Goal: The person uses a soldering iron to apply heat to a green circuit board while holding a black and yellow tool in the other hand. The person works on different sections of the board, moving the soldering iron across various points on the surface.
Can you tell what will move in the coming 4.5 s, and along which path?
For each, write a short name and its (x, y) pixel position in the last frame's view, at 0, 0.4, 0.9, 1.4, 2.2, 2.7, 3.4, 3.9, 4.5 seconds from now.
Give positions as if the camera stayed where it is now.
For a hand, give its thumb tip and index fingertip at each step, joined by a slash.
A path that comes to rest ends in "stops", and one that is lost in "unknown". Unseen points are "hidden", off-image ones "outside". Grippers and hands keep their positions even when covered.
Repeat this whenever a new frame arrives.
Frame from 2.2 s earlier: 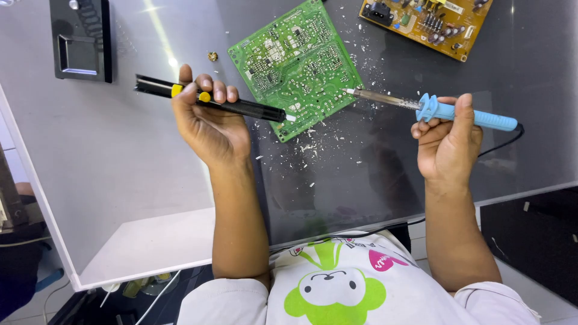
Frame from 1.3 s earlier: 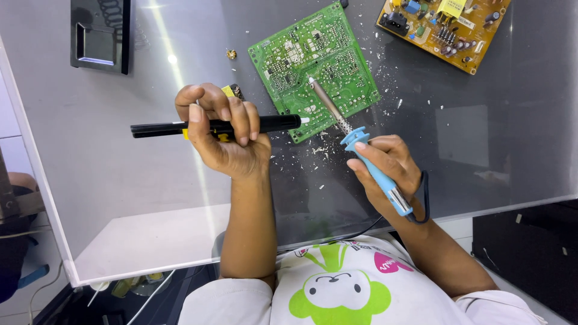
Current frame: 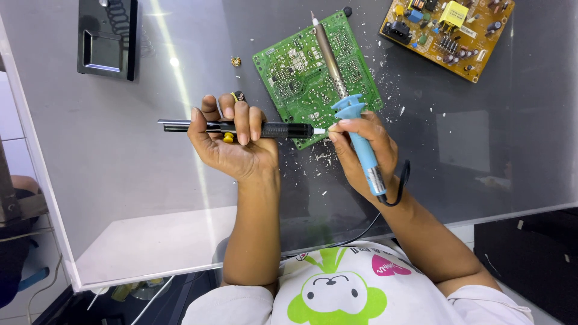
blue soldering iron: (350, 113) (346, 115) (350, 115) (345, 122) (479, 130) (431, 137) (417, 136) (418, 137) (418, 126)
black and yellow desoldering pump: (239, 128) (242, 129) (249, 128) (245, 128) (241, 102) (249, 116) (258, 118) stops
left hand: (196, 113)/(208, 101) (197, 112)/(210, 99) (207, 112)/(222, 97) (210, 114)/(223, 104) (253, 91)/(223, 73) (261, 103)/(241, 86) (273, 103)/(252, 86) (274, 103)/(252, 87) (287, 107)/(256, 87)
right hand: (333, 132)/(340, 127) (328, 132)/(335, 130) (340, 129)/(339, 129) (336, 138)/(334, 136) (497, 140)/(486, 117) (451, 129)/(431, 131) (434, 128)/(416, 124) (428, 128)/(416, 125) (422, 114)/(416, 115)

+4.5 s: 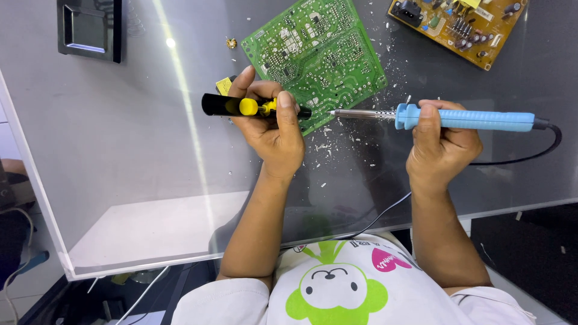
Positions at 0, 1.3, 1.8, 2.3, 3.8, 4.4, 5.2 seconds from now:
blue soldering iron: (424, 117) (433, 129) (435, 134) (431, 133) (419, 114) (421, 116) (430, 125)
black and yellow desoldering pump: (256, 108) (232, 98) (223, 88) (218, 86) (268, 53) (256, 51) (288, 62)
left hand: (284, 96)/(250, 74) (161, 120)/(265, 114) (179, 70)/(245, 96) (194, 71)/(197, 39) (278, 49)/(267, 32) (286, 43)/(270, 21) (317, 55)/(309, 34)
right hand: (429, 105)/(423, 106) (445, 122)/(433, 119) (446, 128)/(437, 124) (442, 127)/(433, 123) (410, 100)/(410, 105) (414, 105)/(416, 105) (431, 120)/(430, 114)

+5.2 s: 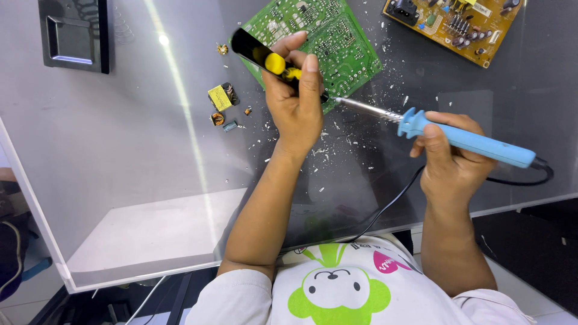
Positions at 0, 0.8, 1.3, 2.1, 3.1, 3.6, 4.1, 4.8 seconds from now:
blue soldering iron: (429, 129) (423, 143) (415, 142) (411, 154) (400, 165) (400, 164) (386, 177) (374, 185)
black and yellow desoldering pump: (282, 69) (191, 100) (189, 36) (176, 81) (242, 83) (245, 84) stops
left hand: (311, 61)/(303, 39) (126, 119)/(229, 120) (204, 52)/(196, 11) (160, 78)/(179, 69) (233, 75)/(273, 80) (237, 75)/(277, 80) stops
right hand: (430, 124)/(429, 118) (428, 140)/(425, 133) (420, 140)/(417, 132) (417, 153)/(414, 144) (399, 163)/(403, 157) (400, 163)/(403, 156) (376, 177)/(382, 170) (363, 188)/(365, 179)

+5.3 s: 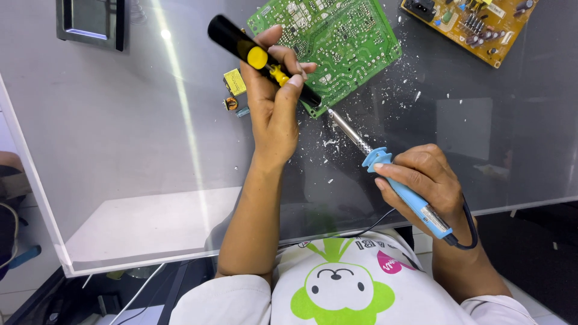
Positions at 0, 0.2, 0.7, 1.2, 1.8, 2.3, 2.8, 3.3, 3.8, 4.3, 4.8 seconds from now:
blue soldering iron: (388, 172) (389, 171) (394, 168) (435, 151) (433, 147) (422, 151) (420, 155) (418, 156) (412, 161) (398, 169) (396, 166)
black and yellow desoldering pump: (266, 65) (263, 74) (281, 75) (276, 80) (253, 70) (283, 72) (284, 74) (285, 73) (287, 75) (289, 77) (287, 62)
left hand: (295, 78)/(275, 35) (289, 80)/(267, 42) (306, 82)/(290, 45) (307, 88)/(302, 62) (240, 51)/(262, 56) (276, 66)/(306, 71) (282, 65)/(310, 72) (281, 66)/(310, 72) (285, 70)/(312, 73) (287, 72)/(314, 75) (299, 58)/(312, 51)
right hand: (378, 176)/(379, 167) (378, 177)/(379, 169) (383, 174)/(384, 163) (442, 154)/(440, 143) (442, 148)/(437, 138) (430, 153)/(426, 143) (425, 156)/(422, 148) (422, 157)/(419, 150) (413, 162)/(414, 156) (399, 176)/(403, 169) (399, 174)/(404, 166)

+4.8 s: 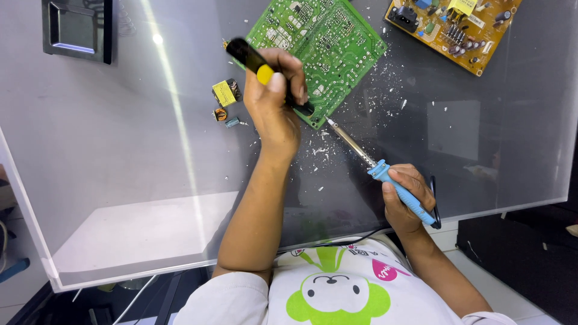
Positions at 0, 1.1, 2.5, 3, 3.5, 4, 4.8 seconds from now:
blue soldering iron: (383, 173) (386, 169) (407, 166) (405, 165) (396, 169) (386, 178) (384, 177)
black and yellow desoldering pump: (270, 78) (305, 62) (236, 79) (257, 79) (263, 75) (285, 55) (296, 59)
left hand: (280, 75)/(294, 66) (327, 83)/(325, 33) (232, 68)/(236, 39) (242, 65)/(269, 52) (264, 69)/(281, 49) (312, 67)/(304, 24) (325, 66)/(311, 22)
right hand: (387, 181)/(391, 174) (393, 177)/(395, 167) (421, 174)/(417, 162) (418, 173)/(414, 161) (405, 175)/(403, 165) (390, 185)/(392, 178) (389, 185)/(391, 179)

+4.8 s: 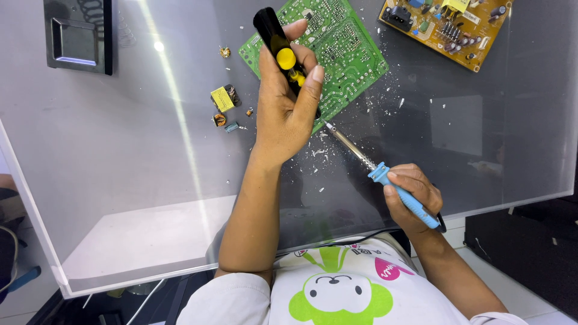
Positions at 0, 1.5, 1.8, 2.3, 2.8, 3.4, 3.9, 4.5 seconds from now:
blue soldering iron: (383, 176) (403, 161) (396, 170) (392, 171) (390, 172) (383, 176) (384, 178) (393, 162)
black and yellow desoldering pump: (289, 64) (300, 70) (248, 102) (244, 91) (249, 87) (285, 73) (287, 73) (292, 72)
left hand: (317, 70)/(302, 27) (324, 78)/(315, 35) (170, 114)/(263, 125) (232, 78)/(230, 51) (229, 70)/(241, 45) (304, 87)/(294, 34) (306, 88)/(299, 35) (309, 88)/(307, 37)
right hand: (388, 184)/(390, 178) (423, 168)/(413, 158) (412, 179)/(406, 166) (406, 181)/(402, 168) (402, 181)/(400, 168) (389, 186)/(391, 175) (388, 183)/(391, 174) (407, 166)/(401, 157)

